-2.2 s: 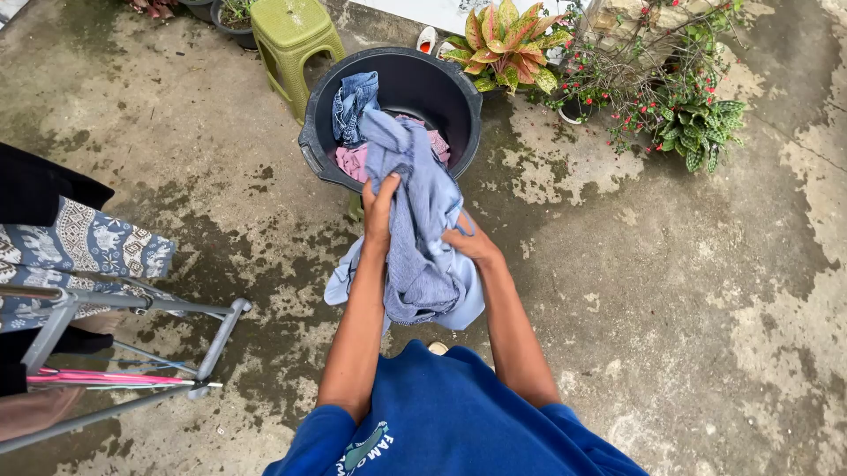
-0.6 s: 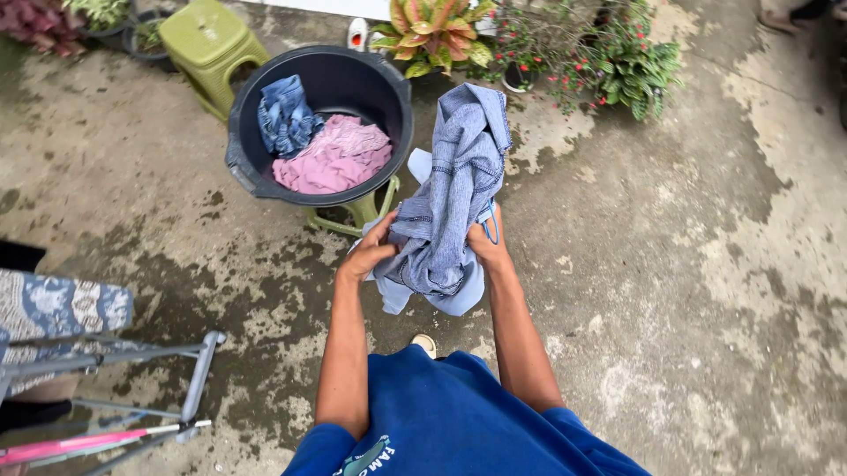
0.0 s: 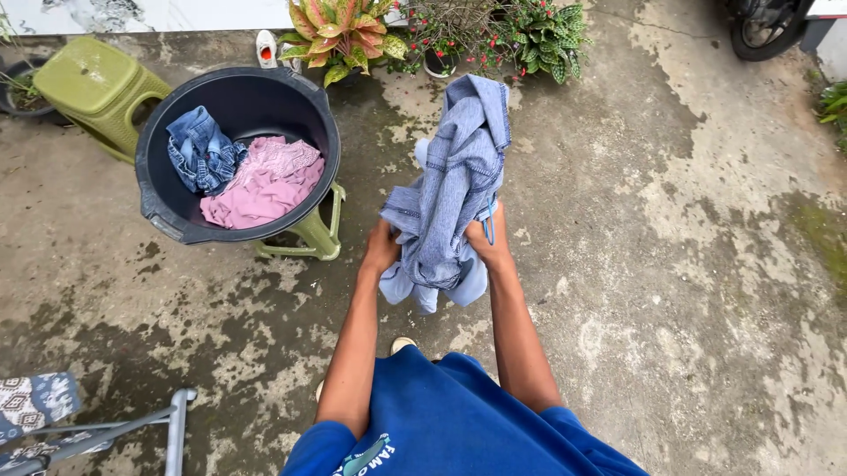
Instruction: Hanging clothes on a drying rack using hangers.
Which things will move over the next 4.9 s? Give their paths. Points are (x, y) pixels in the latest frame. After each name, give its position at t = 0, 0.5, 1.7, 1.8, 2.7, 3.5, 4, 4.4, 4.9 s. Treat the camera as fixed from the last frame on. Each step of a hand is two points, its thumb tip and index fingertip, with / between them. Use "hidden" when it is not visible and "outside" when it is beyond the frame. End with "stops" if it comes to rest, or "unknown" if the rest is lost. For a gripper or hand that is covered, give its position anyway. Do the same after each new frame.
light blue denim dress: (450, 198) (408, 184) (286, 168) (280, 158) (300, 147) (277, 136) (278, 146) (294, 139) (300, 134)
blue wire hanger: (487, 222) (456, 222) (363, 156) (358, 161) (383, 154) (363, 130) (390, 136) (399, 140) (412, 134)
left hand: (399, 230)/(395, 214) (318, 185)/(314, 167) (295, 157)/(303, 152) (321, 184)/(324, 156) (290, 114)/(303, 118) (319, 107)/(328, 115) (326, 112)/(317, 102) (352, 176)/(360, 159) (309, 116)/(310, 117)
right hand: (464, 208)/(460, 201) (433, 191)/(432, 184) (329, 168)/(341, 153) (330, 168)/(341, 153) (357, 142)/(367, 157) (311, 154)/(347, 119) (355, 149)/(360, 144) (369, 123)/(371, 130) (385, 118)/(390, 120)

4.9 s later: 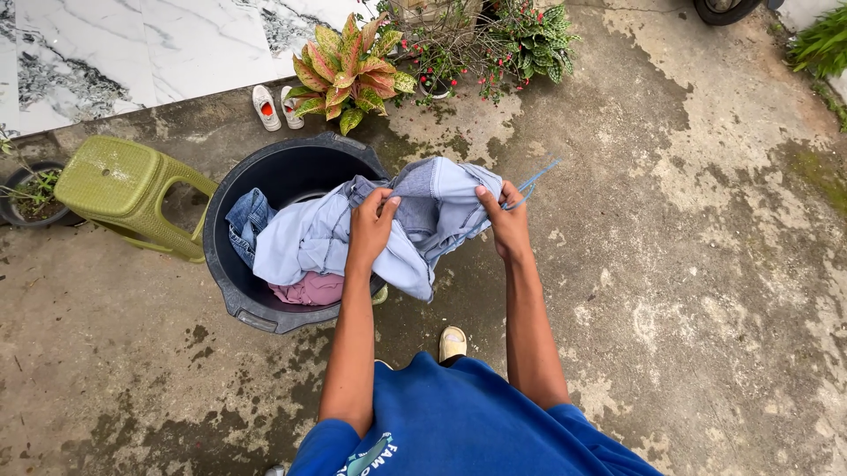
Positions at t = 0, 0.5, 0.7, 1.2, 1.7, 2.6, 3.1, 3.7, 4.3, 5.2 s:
light blue denim dress: (390, 218) (387, 221) (384, 216) (386, 220) (386, 218) (375, 221) (371, 225) stops
blue wire hanger: (510, 198) (510, 198) (492, 220) (487, 227) (492, 225) (496, 234) (481, 225) (485, 201) (485, 180) (476, 182)
left hand: (397, 198)/(395, 198) (415, 234)/(386, 204) (397, 217)/(388, 200) (392, 187)/(384, 188) (390, 211)/(384, 179) (431, 209)/(402, 173) (435, 204)/(429, 207) (413, 204)/(409, 194) (418, 197)/(409, 201) (430, 218)/(427, 193)
right hand: (479, 188)/(481, 186) (485, 187)/(486, 185) (483, 187)/(480, 188) (480, 184)/(472, 197) (491, 174)/(482, 180) (472, 199)/(462, 177) (459, 200)/(452, 182) (465, 189)/(459, 176) (453, 192)/(452, 180) (446, 194)/(447, 178)

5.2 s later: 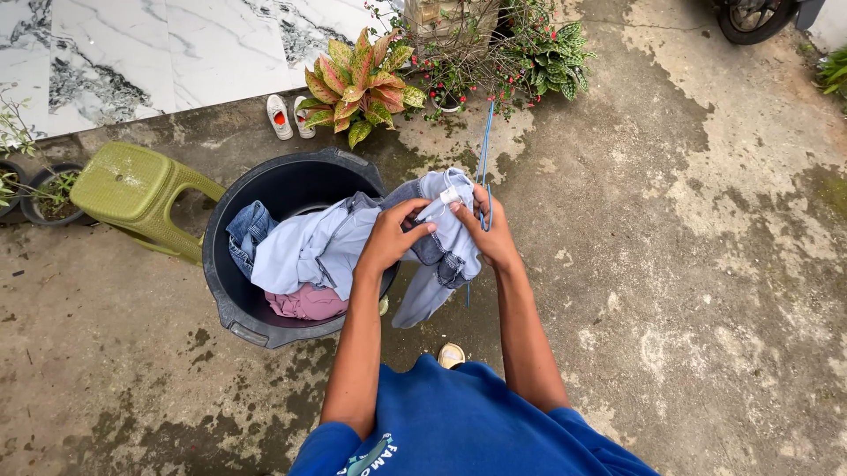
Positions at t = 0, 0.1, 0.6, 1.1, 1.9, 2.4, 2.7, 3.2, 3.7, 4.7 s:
light blue denim dress: (371, 235) (369, 233) (385, 231) (391, 236) (390, 236) (376, 234) (379, 235) (388, 241) (386, 247) (354, 244)
blue wire hanger: (482, 196) (482, 196) (496, 198) (499, 205) (500, 209) (508, 202) (503, 201) (491, 204) (487, 215) (471, 236)
left hand: (435, 230)/(432, 205) (434, 238)/(433, 203) (389, 196)/(385, 192) (411, 219)/(401, 202) (396, 212)/(389, 193) (357, 189)/(360, 189) (401, 207)/(368, 196) (390, 209)/(386, 196) (393, 195)/(402, 203) (387, 181)/(384, 189)
right hand: (451, 206)/(452, 191) (452, 206)/(454, 190) (463, 205)/(461, 199) (477, 205)/(476, 207) (507, 192)/(486, 200) (487, 209)/(483, 189) (488, 212)/(480, 189) (481, 220)/(471, 199) (477, 229)/(464, 207) (488, 236)/(480, 244)

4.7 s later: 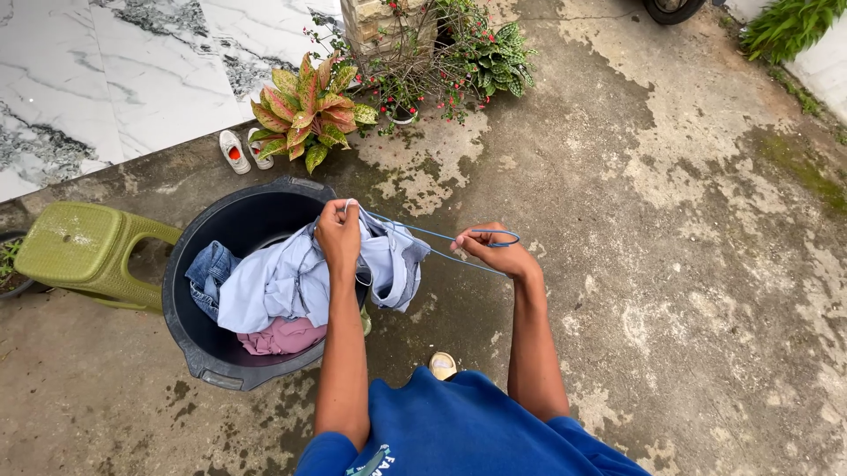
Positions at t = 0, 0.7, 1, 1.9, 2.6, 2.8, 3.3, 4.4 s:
blue wire hanger: (443, 243) (437, 257) (430, 254) (425, 250) (424, 236) (428, 235) (426, 242) (409, 212)
left hand: (353, 201)/(352, 209) (398, 220)/(392, 216) (392, 219)/(388, 214) (397, 213)/(401, 209) (415, 225)/(419, 209) (409, 228)/(412, 214) (417, 241)/(416, 240) (394, 215)/(391, 207)
right hand: (460, 241)/(454, 250) (434, 244)/(430, 254) (420, 239)/(422, 250) (410, 236)/(413, 244) (417, 223)/(420, 232) (420, 224)/(429, 237) (421, 222)/(431, 233) (417, 248)/(428, 227)

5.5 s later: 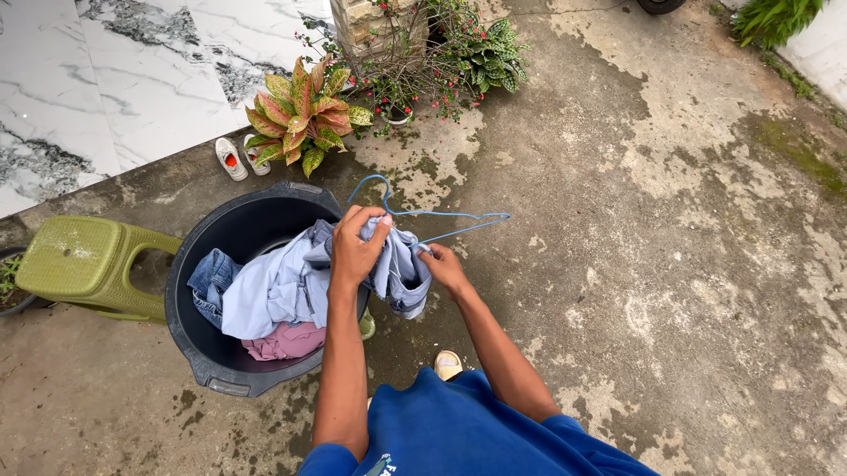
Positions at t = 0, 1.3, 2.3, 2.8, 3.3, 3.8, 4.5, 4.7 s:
light blue denim dress: (331, 271) (361, 272) (356, 285) (362, 287) (366, 286) (381, 285) (400, 279) (400, 277)
blue wire hanger: (408, 221) (374, 238) (409, 250) (415, 247) (428, 247) (449, 241) (460, 227) (458, 218)
left hand: (388, 219)/(383, 215) (381, 232)/(358, 239) (420, 259)/(408, 254) (420, 255)/(413, 253) (413, 260)/(409, 247) (378, 266)/(376, 254) (419, 248)/(413, 236) (414, 235)/(406, 235)
right hand: (418, 251)/(415, 255) (476, 235)/(479, 230) (453, 245)/(456, 251) (436, 250)/(428, 249) (455, 249)/(452, 245) (473, 241)/(470, 238) (484, 226)/(479, 223) (490, 221)/(481, 216)

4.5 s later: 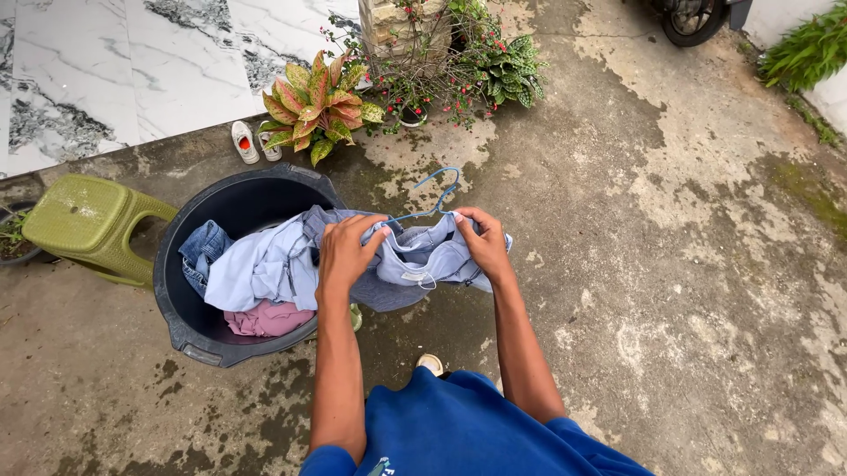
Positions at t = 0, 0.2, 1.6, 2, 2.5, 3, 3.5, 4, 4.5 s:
light blue denim dress: (368, 260) (367, 258) (341, 255) (335, 247) (323, 249) (329, 243) (368, 235) (372, 229) (391, 233)
blue wire hanger: (431, 216) (430, 207) (388, 192) (403, 201) (402, 217) (420, 218) (510, 221) (525, 220) (531, 210)
left hand: (387, 230)/(384, 219) (384, 217)/(376, 217) (318, 215)/(317, 213) (330, 203)/(330, 201) (327, 212)/(327, 207) (357, 261)/(316, 198) (353, 282)/(342, 237) (365, 265)/(328, 221) (376, 274)/(369, 255)
right hand: (457, 219)/(453, 215) (463, 214)/(455, 209) (437, 217)/(446, 212) (390, 254)/(429, 205) (422, 221)/(428, 235) (437, 229)/(437, 240) (523, 248)/(513, 255) (535, 254)/(523, 253) (542, 252)/(530, 240)

